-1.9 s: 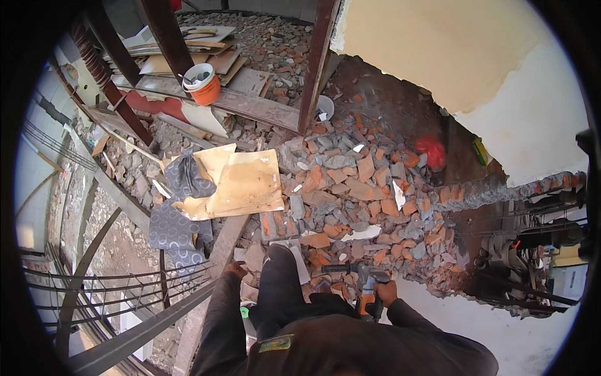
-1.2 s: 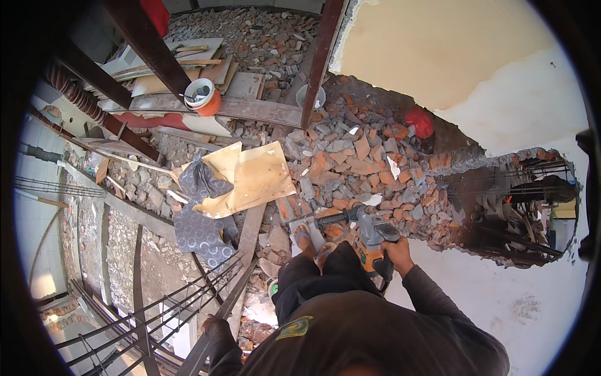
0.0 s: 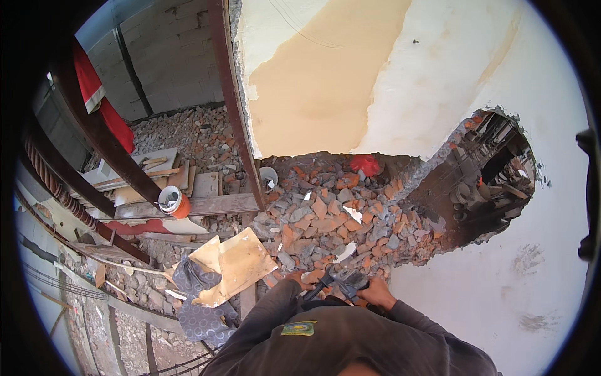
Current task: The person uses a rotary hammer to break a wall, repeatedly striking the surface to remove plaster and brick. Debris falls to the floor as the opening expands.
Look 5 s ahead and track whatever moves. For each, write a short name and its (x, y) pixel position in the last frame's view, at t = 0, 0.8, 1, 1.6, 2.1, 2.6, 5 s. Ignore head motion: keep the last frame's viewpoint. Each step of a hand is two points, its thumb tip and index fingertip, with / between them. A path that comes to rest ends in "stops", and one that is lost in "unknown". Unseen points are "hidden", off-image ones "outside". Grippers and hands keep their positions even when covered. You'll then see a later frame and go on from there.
grey and orange rotary hammer: (346, 285) (334, 286) (337, 285) (359, 298) (353, 304) (347, 308) (340, 324)
left hand: (313, 289)/(304, 272) (303, 293)/(299, 285) (305, 291)/(299, 283) (346, 233)/(359, 218) (402, 243)/(402, 240) (403, 239)/(408, 239) (262, 69)/(256, 48)
right hand: (357, 293)/(361, 288) (360, 318)/(360, 302) (362, 315)/(362, 303) (366, 297)/(366, 298) (370, 322)/(369, 325) (361, 319)/(362, 323) (340, 330)/(339, 334)

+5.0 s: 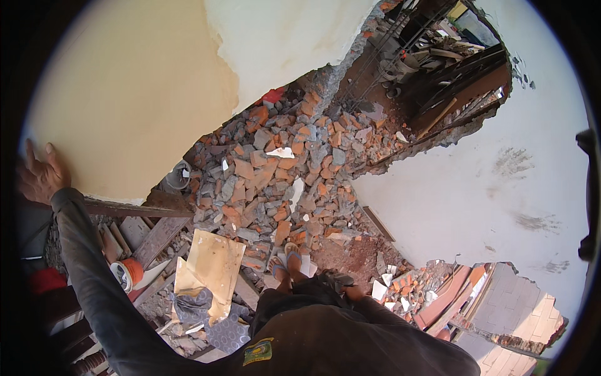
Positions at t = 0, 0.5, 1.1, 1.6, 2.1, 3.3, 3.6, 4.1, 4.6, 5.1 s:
grey and orange rotary hammer: (336, 282) (334, 258) (327, 246) (322, 252) (289, 255) (289, 253) (267, 249) (233, 260) (228, 259) (219, 255)
right hand: (340, 288)/(341, 290) (338, 269)/(342, 272) (330, 250)/(333, 252) (327, 252)/(327, 253) (298, 265)/(301, 261) (323, 290)/(320, 279) (315, 297)/(309, 284) (287, 302)/(281, 291) (278, 300)/(273, 291) (267, 297)/(265, 289)

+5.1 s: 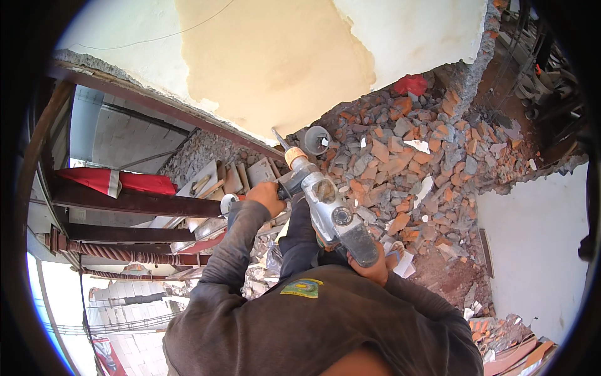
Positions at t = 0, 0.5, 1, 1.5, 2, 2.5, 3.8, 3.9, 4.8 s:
grey and orange rotary hammer: (327, 202) (320, 201) (343, 212) (354, 199) (343, 200) (343, 198) (335, 208) stops
left hand: (283, 204)/(274, 196) (285, 205)/(275, 199) (320, 211)/(315, 205) (327, 179)/(341, 167) (331, 176)/(341, 165) (333, 176)/(342, 166) (328, 185)/(335, 178) (328, 186)/(334, 179) (326, 188)/(331, 182)
right hand: (351, 256)/(353, 248) (342, 268)/(345, 247) (352, 265)/(355, 249) (360, 288)/(348, 260) (334, 275)/(336, 271) (338, 268)/(340, 265) (333, 266)/(336, 265) stops

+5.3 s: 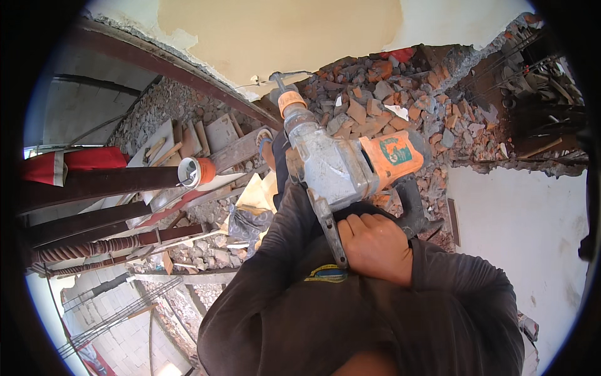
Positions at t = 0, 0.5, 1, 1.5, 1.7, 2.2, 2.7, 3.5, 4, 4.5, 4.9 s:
grey and orange rotary hammer: (334, 168) (328, 165) (318, 151) (339, 153) (345, 172) (339, 188) (328, 171) (367, 182) (384, 179) (386, 165) (379, 165)
left hand: (316, 149)/(319, 143) (309, 139)/(312, 133) (299, 136)/(300, 130) (318, 150)/(313, 147) (324, 165)/(320, 164) (316, 175)/(311, 172) (296, 148)/(299, 146) (339, 168)/(333, 160) (351, 153)/(347, 148) (350, 138)/(350, 131) (343, 135)/(342, 128)
right hand: (348, 245)/(352, 241) (335, 244)/(339, 238) (319, 222)/(323, 211) (337, 227)/(346, 207) (356, 249)/(362, 229) (368, 264)/(366, 246) (348, 250)/(348, 236) (373, 261)/(376, 238) (384, 266)/(391, 248) (396, 256)/(399, 244) (394, 251)/(397, 241)

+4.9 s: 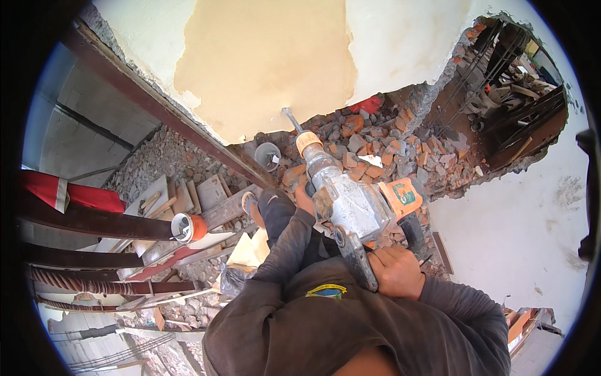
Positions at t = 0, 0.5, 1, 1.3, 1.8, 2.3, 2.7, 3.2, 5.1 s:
left hand: (319, 183)/(318, 178) (316, 183)/(316, 178) (307, 181)/(311, 176) (298, 178)/(308, 177) (303, 180)/(312, 179) (301, 177)/(312, 174) (295, 178)/(314, 176) (312, 186)/(315, 180) (313, 185)/(311, 182)
right hand: (370, 267)/(372, 258) (368, 263)/(372, 259) (370, 261)/(374, 256) (367, 259)/(371, 255) (368, 257)/(372, 253) (373, 257)/(377, 251) (372, 257)/(377, 252) (367, 261)/(372, 256) (358, 263)/(363, 258)

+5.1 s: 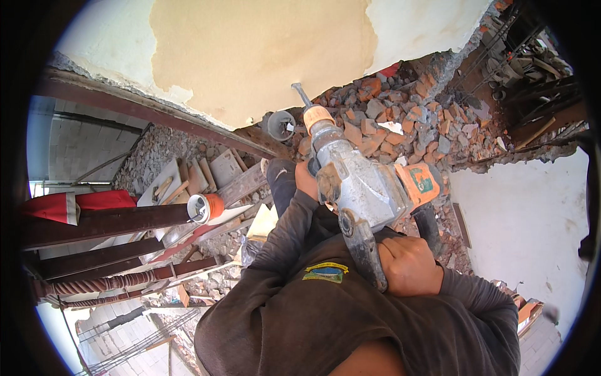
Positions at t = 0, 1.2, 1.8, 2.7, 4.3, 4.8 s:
grey and orange rotary hammer: (361, 188) (358, 185) (356, 185) (354, 180) (353, 130) (373, 163)
left hand: (331, 167)/(329, 163) (329, 167)/(325, 163) (326, 164)/(323, 162) (325, 162)/(322, 161) (323, 158)/(316, 152) (317, 169)/(319, 159)
right hand: (380, 266)/(385, 261) (376, 265)/(382, 260) (373, 265)/(378, 258) (370, 264)/(377, 251) (383, 151)/(384, 139) (392, 180)/(391, 171)

